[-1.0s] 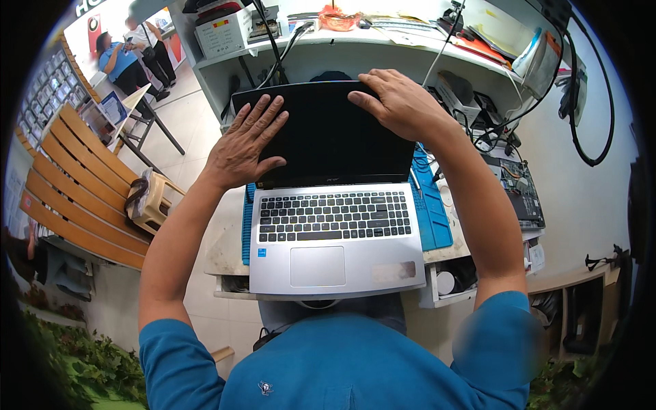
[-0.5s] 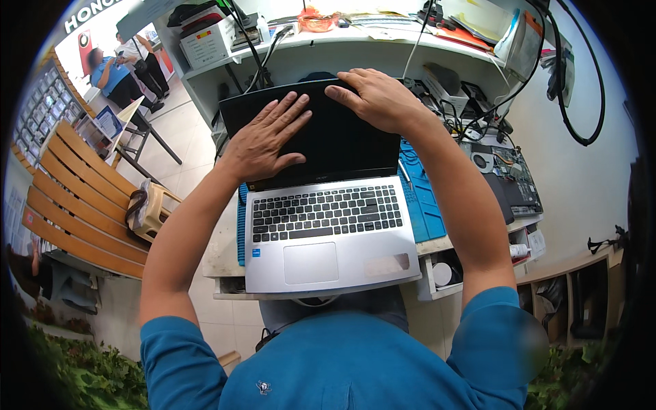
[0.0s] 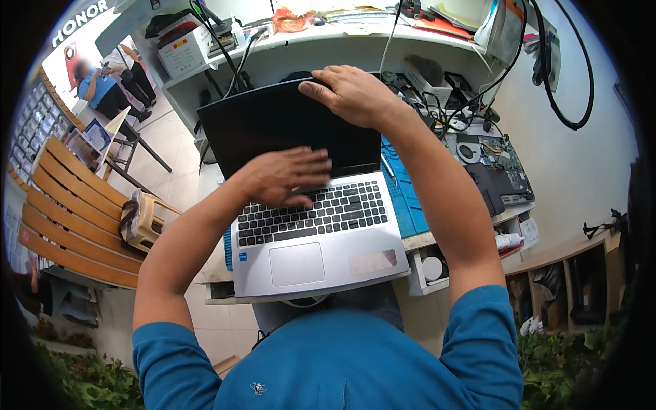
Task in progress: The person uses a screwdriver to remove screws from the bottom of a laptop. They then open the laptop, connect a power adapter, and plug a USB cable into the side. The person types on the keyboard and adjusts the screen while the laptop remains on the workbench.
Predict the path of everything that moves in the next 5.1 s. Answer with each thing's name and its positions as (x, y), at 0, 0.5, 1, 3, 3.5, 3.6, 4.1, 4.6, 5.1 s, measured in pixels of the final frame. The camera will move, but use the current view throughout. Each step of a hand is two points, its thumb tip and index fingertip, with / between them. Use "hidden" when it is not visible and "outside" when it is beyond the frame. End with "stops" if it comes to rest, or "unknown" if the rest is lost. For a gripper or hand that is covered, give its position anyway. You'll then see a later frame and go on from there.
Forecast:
black power cable: hidden hidden hidden (200, 157) (200, 157) (200, 157) (217, 162) (206, 156) (209, 151)
left hand: (312, 188)/(326, 155) (339, 187)/(355, 153) (363, 173)/(380, 138) (239, 206)/(249, 179) (234, 208)/(234, 186) (214, 189)/(212, 174) (206, 159)/(205, 162) (196, 166)/(194, 170) (197, 163)/(196, 166)
right hand: (301, 88)/(318, 75) (300, 84)/(317, 81) (298, 86)/(317, 80) (308, 89)/(324, 72) (314, 87)/(325, 71) (323, 86)/(328, 67) (414, 149)/(411, 146) (356, 256)/(368, 249) (297, 377)/(328, 367)

